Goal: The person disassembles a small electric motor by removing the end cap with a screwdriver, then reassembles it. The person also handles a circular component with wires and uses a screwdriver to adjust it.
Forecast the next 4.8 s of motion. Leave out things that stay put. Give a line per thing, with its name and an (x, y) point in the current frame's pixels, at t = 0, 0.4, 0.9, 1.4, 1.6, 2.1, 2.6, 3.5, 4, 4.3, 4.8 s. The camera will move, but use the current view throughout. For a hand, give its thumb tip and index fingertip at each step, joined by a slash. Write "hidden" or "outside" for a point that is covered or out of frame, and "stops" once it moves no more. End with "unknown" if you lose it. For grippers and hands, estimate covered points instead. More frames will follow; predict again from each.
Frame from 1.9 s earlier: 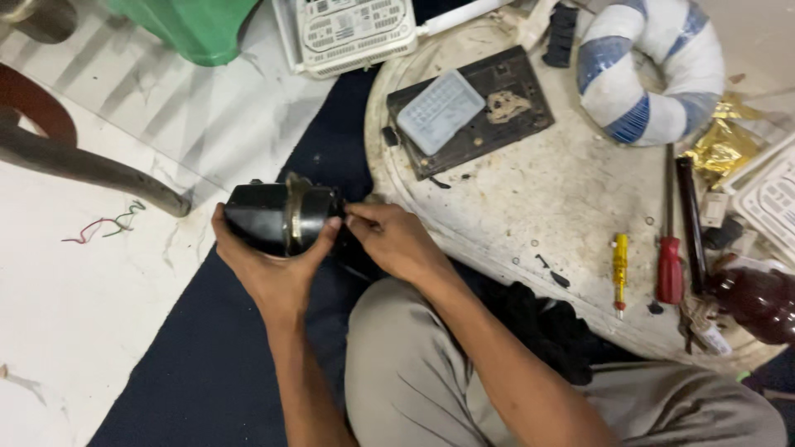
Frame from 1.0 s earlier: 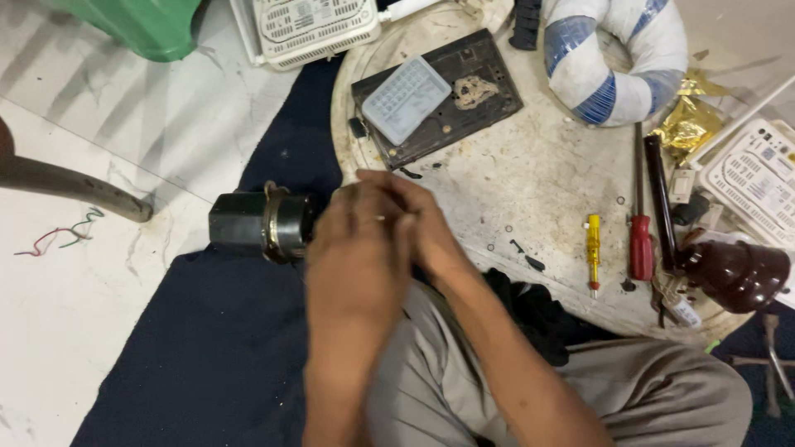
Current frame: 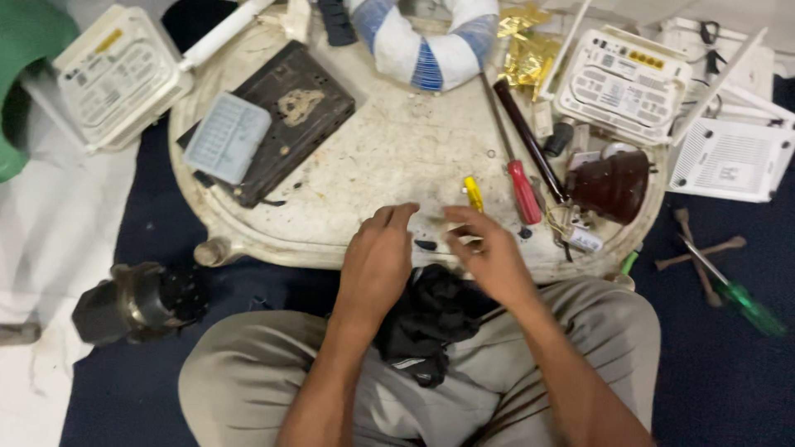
small yellow tester screwdriver: (475, 199) (475, 199) (475, 199) (475, 199) (475, 199) (474, 200) (462, 195) (448, 212) (441, 206) stops
small thin black T-shaped piece: (397, 244) (409, 242) (403, 223) (397, 202) (397, 201) (396, 209) stops
left hand: (406, 237)/(412, 208) (393, 236)/(399, 228) (392, 236)/(390, 232) (394, 208)/(384, 206) (388, 204)/(379, 197) (406, 220)/(389, 211) (432, 223)/(421, 206) (396, 228)/(365, 166) (394, 235)/(358, 173) (392, 224)/(357, 164) (393, 230)/(358, 160)
right hand: (451, 243)/(450, 214) (434, 255)/(435, 244) (440, 243)/(440, 230) (457, 214)/(457, 199) (495, 206)/(502, 191) (474, 211)/(483, 199) (468, 195)/(461, 187) (449, 217)/(464, 219) (445, 210)/(458, 218) (441, 208)/(456, 218) (443, 207)/(452, 220)

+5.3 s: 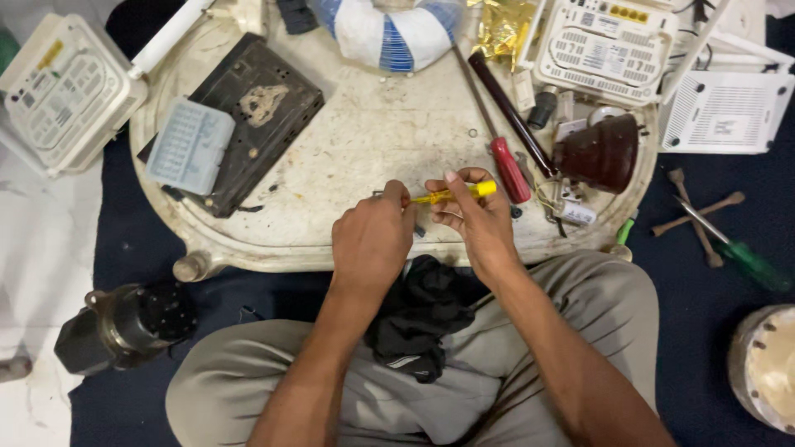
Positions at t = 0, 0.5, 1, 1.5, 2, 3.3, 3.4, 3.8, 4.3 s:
small yellow tester screwdriver: (447, 195) (441, 201) (389, 193) stops
round cream fan motor with wires: (770, 366) (770, 366) (770, 366) (770, 366) outside (761, 242) (695, 224) (464, 211) (408, 205)
left hand: (411, 206)/(399, 204) (422, 219)/(414, 213) (479, 235)/(481, 196) (654, 238)/(674, 196) outside/(761, 334) (717, 241)/(689, 217) (665, 233)/(641, 206) (385, 201)/(403, 192) (327, 199)/(341, 201)
right hand: (451, 179)/(453, 177) (443, 207)/(435, 203) (472, 204)/(468, 184) (682, 199)/(688, 177) outside outside outside (509, 222)/(494, 209) (434, 211)/(430, 174)

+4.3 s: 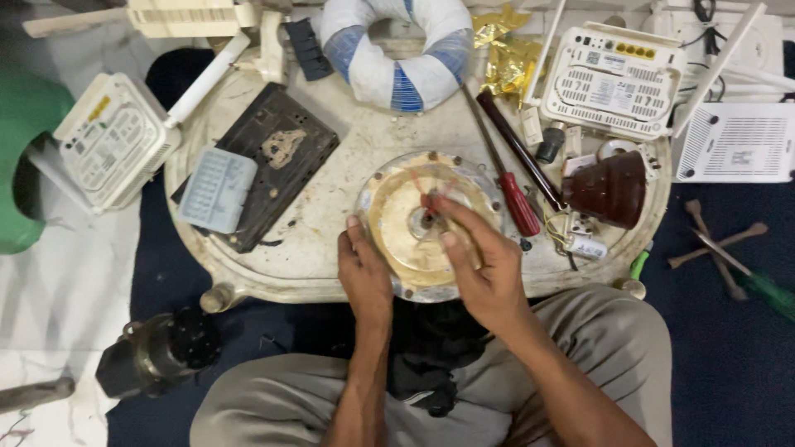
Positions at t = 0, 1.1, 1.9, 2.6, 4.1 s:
round cream fan motor with wires: (427, 225) (436, 212) (444, 190) (475, 184) (421, 206)
small flat dark plastic shard: hidden hidden hidden (321, 233) (298, 223)
left hand: (352, 222)/(365, 222) (372, 204)/(371, 201) (349, 206)/(363, 202) (331, 227)/(321, 220) (397, 213)/(368, 195)
right hand: (448, 235)/(445, 202) (488, 196)/(498, 178) (470, 169)/(463, 159) (526, 152)/(506, 160) (415, 199)/(419, 188)

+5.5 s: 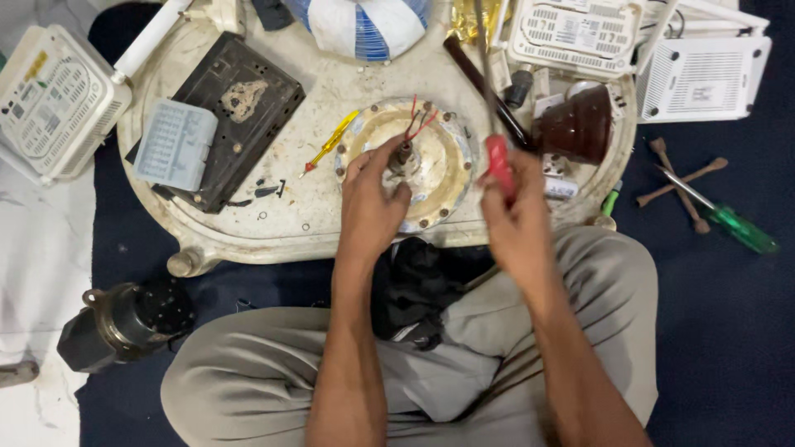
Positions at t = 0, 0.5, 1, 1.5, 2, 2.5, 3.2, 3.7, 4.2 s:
round cream fan motor with wires: (404, 164) (408, 167) (404, 167) (409, 157) (401, 132) (400, 119) (390, 123) (393, 127) (399, 116)
long red-handled screwdriver: (494, 139) (453, 227) (445, 241) (459, 209) (465, 190) (488, 171) (502, 154) (489, 169) (477, 168)
left hand: (406, 191)/(398, 140) (418, 164)/(400, 141) (409, 147)/(400, 135) (413, 145)/(403, 129) (407, 122)/(395, 108) (402, 121)/(388, 105) (397, 112)/(383, 92) (399, 111)/(384, 92) (460, 173)/(429, 135)
right hand: (489, 178)/(502, 153) (441, 230)/(453, 224) (441, 236)/(458, 238) (447, 220)/(456, 232) (446, 206)/(459, 217) (476, 200)/(478, 202) (495, 182)/(492, 193) (480, 204)/(480, 221) (482, 183)/(452, 186)

